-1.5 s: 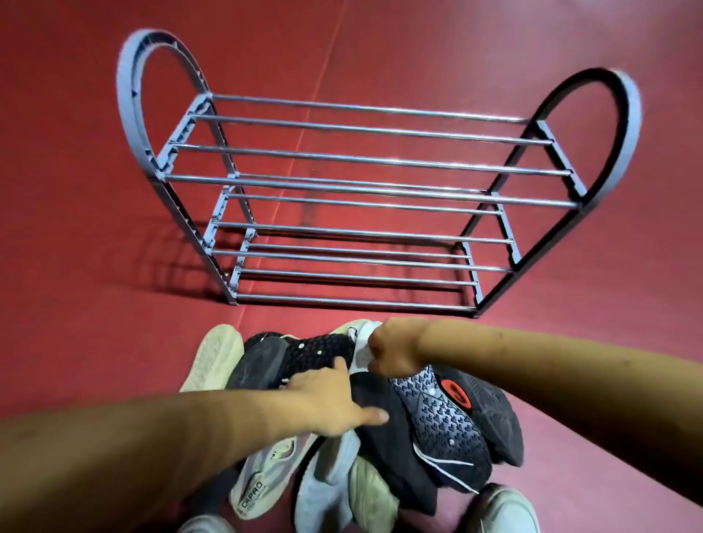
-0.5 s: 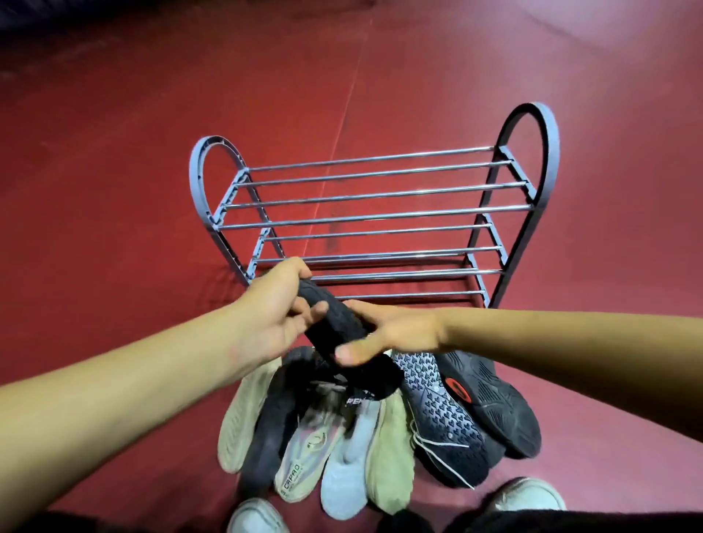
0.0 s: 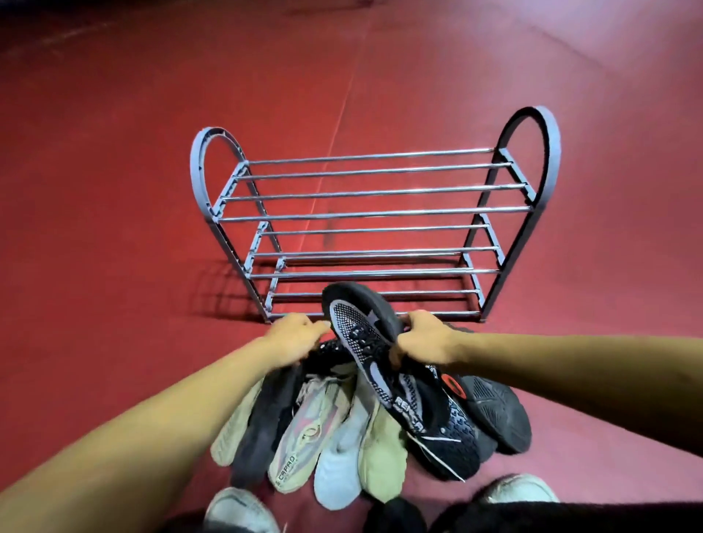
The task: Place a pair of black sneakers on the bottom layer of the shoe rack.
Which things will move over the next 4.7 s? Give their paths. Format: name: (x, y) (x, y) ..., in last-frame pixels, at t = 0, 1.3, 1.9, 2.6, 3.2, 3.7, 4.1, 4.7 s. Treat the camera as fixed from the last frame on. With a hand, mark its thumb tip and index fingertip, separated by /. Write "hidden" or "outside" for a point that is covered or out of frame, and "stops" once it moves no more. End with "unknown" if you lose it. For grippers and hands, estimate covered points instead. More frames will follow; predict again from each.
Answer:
black sneaker with white mesh pattern: (379, 354) (385, 337) (411, 353) (392, 361) (370, 325) (350, 331) (351, 276) (333, 278)
black sneaker with white mesh pattern: (393, 517) (408, 504) (339, 382) (356, 384) (308, 305) (303, 288) (300, 276) (293, 275)
left hand: (329, 325)/(318, 348) outside/(382, 518) (313, 423)/(326, 412) (351, 376)/(348, 399) (297, 297)/(291, 317) unknown
right hand: (397, 370)/(388, 356) (396, 344)/(395, 339) (423, 356)/(420, 352) (400, 347)/(396, 356) (375, 307)/(370, 314) (354, 319)/(355, 328) (340, 275)/(362, 270) (324, 311)/(333, 300)

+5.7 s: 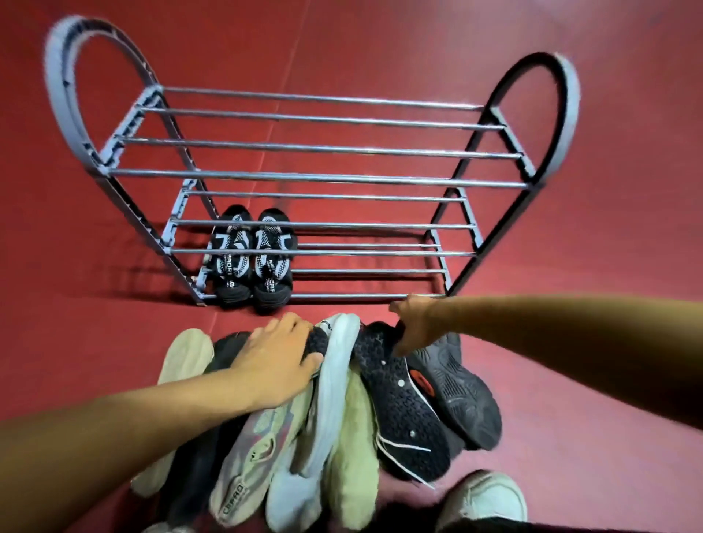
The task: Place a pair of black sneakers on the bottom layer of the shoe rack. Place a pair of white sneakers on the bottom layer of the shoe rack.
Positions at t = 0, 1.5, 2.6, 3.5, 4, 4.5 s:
white sneaker with green marks and black sole: (401, 401) (352, 381) (405, 337) (343, 351) (239, 396) (221, 403)
plain white sneaker: (332, 379) (332, 379) (331, 364) (331, 463) (342, 484) (324, 437)
left hand: (320, 353)/(310, 330) (325, 412)/(331, 403) (306, 371)/(291, 359) (291, 376)/(277, 388) (246, 408)/(240, 405) (220, 410)/(208, 405)
right hand: (393, 356)/(398, 318) (366, 405)/(373, 393) (436, 349)/(422, 344) (366, 356)/(356, 356) (259, 451)/(302, 423) (332, 441)/(341, 436)

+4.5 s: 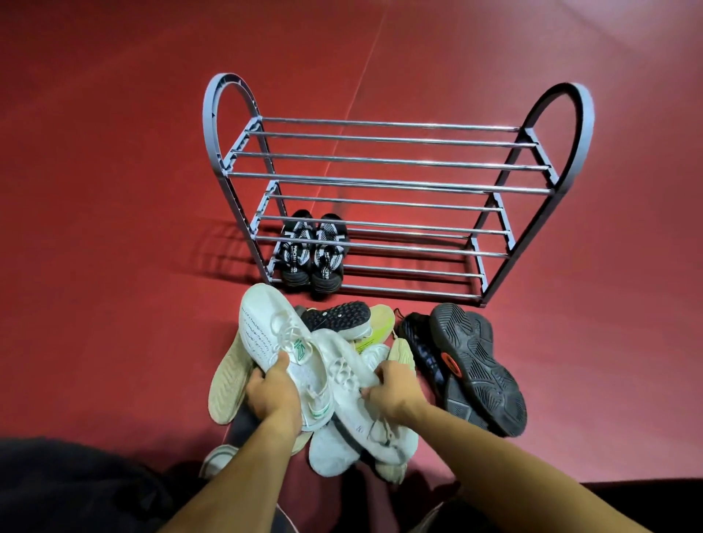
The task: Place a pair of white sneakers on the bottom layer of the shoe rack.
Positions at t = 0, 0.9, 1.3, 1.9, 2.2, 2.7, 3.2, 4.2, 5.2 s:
white sneaker with green marks and black sole: (286, 352) (337, 328) (317, 327) (348, 336) (341, 295) stops
plain white sneaker: (362, 398) (390, 314) (395, 321) (432, 335) (427, 335) (428, 334) (435, 345) (433, 337) (389, 334)
plain white sneaker: (333, 451) (333, 451) (333, 451) (333, 451) (333, 451) (369, 423) (396, 373) (378, 372) (376, 417)
left hand: (286, 352)/(277, 351) (336, 330)/(332, 325) (316, 327)/(314, 329) (322, 356)/(309, 353) (329, 461)/(291, 450) (362, 425)/(332, 440) (371, 299)/(378, 306) (347, 362)/(353, 383) (370, 355)/(359, 375)
right hand: (370, 394)/(377, 391) (403, 319)/(410, 326) (408, 318)/(413, 326) (448, 345)/(448, 339) (439, 345)/(445, 341) (440, 342)/(444, 339) (451, 350)/(453, 347) (464, 341)/(457, 345) (414, 363)/(405, 362)

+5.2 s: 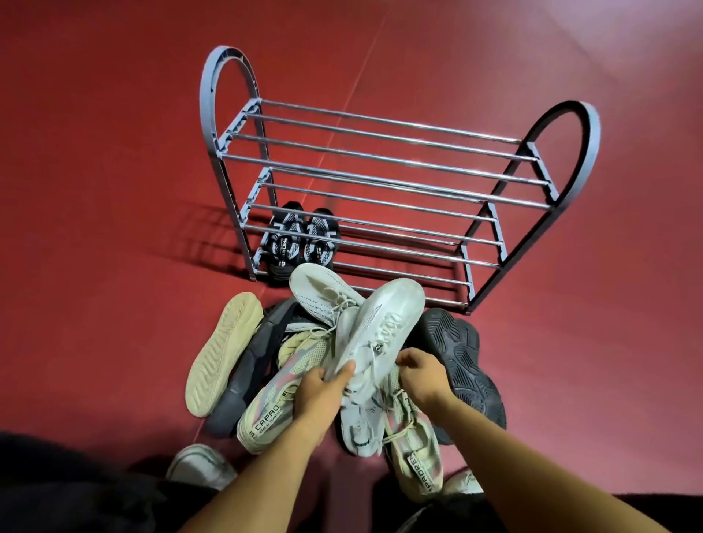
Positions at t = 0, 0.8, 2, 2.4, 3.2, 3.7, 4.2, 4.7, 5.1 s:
white sneaker with green marks and black sole: (324, 295) (324, 295) (324, 295) (324, 295) (324, 295) (324, 295) (354, 300) (351, 300) (299, 300)
plain white sneaker: (379, 339) (402, 316) (373, 258) (361, 248) stops
plain white sneaker: (360, 423) (465, 368) (420, 285) (411, 270) (403, 246) (393, 253) (399, 250) stops
left hand: (358, 359)/(345, 378) (380, 315)/(379, 343) (363, 260)/(369, 280) (354, 271)/(340, 275) (372, 283)/(361, 257) (366, 284)/(352, 280) (311, 263)/(306, 262) (347, 270)/(332, 280) (285, 295)/(283, 298)
right hand: (402, 370)/(393, 368) (433, 328)/(444, 343) (437, 283)/(441, 282) (428, 278)/(423, 282) (408, 281)/(403, 271) (397, 294)/(387, 280) (369, 328)/(373, 321) (372, 306)/(370, 308) (372, 298)/(369, 317)

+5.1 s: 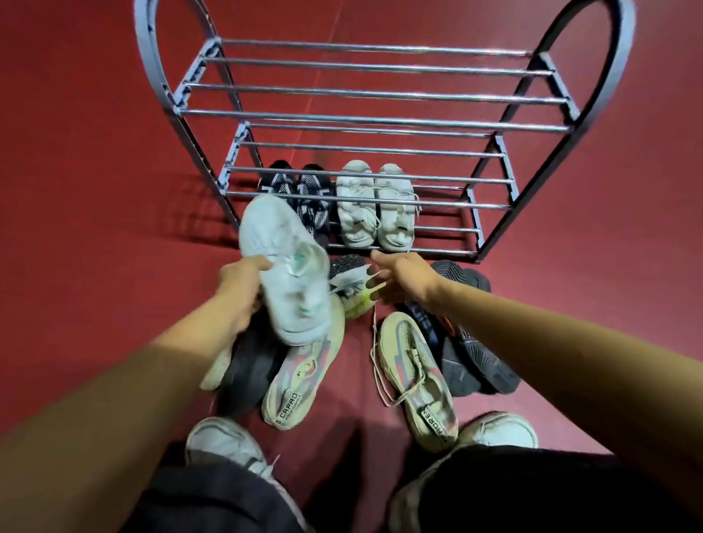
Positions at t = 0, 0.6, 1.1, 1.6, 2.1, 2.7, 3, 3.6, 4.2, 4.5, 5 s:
white sneaker with green marks and black sole: (286, 267) (275, 286) (311, 283) (363, 332) (363, 328) (369, 320) (400, 283) (421, 245) (439, 220) (435, 209) (428, 206)
white sneaker with green marks and black sole: (348, 275) (319, 288) (416, 311) (434, 330) (442, 292) (435, 264) (448, 254) (471, 250) (475, 230) (469, 228) (467, 208)
left hand: (273, 263)/(273, 266) (267, 265)/(271, 265) (305, 267)/(314, 273) (357, 320)/(337, 323) (357, 334)/(346, 333) (364, 319)/(359, 311) (388, 275)/(391, 265) (414, 231)/(417, 232) (437, 230)/(414, 239) (435, 212)/(428, 240) (417, 226)/(426, 237)
right hand: (369, 257)/(367, 278) (340, 283)/(335, 261) (427, 313)/(433, 319) (455, 354)/(461, 355) (455, 309)/(450, 321) (444, 265)/(445, 286) (464, 265)/(457, 275) (489, 256)/(479, 264) (475, 253)/(495, 269) (458, 253)/(471, 260) (478, 234)/(476, 240)

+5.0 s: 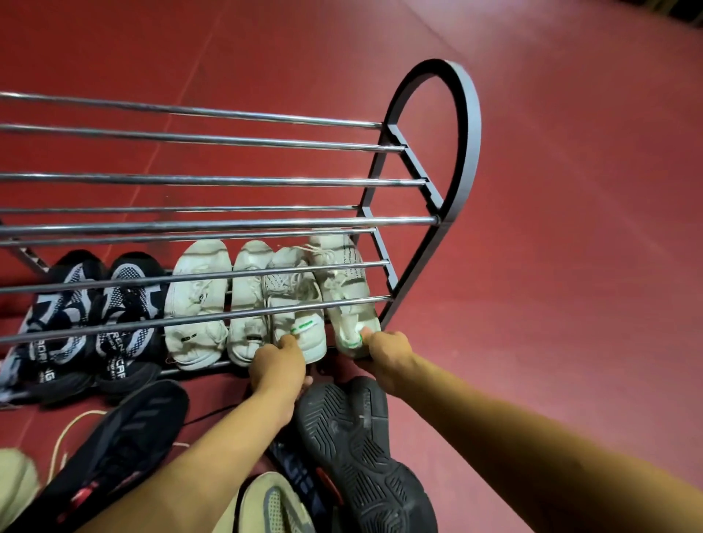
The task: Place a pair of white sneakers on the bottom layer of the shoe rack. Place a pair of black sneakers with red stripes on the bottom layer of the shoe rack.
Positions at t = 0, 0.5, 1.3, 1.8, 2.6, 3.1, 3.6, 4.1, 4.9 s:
white sneaker with green marks and black sole: (294, 306) (301, 295) (302, 288) stops
black sneaker with red stripe: (362, 462) (362, 462) (294, 457) (262, 454) (157, 464) (183, 525) (230, 519) (187, 406) (94, 268)
black sneaker with red stripe: (104, 456) (104, 456) (104, 456) (104, 456) (154, 485) (171, 507) (195, 492) (170, 351) (68, 281)
left hand: (280, 338)/(293, 353) (300, 334)/(296, 352) (213, 381)/(233, 405) outside (97, 508)/outside outside outside (41, 421)/(56, 446) (46, 385)/(23, 313)
right hand: (360, 335)/(360, 339) (333, 351)/(358, 349) (256, 470)/(285, 419) outside/(284, 521) (191, 443)/(192, 487) outside outside (244, 402)/(262, 449) (84, 368)/(129, 301)

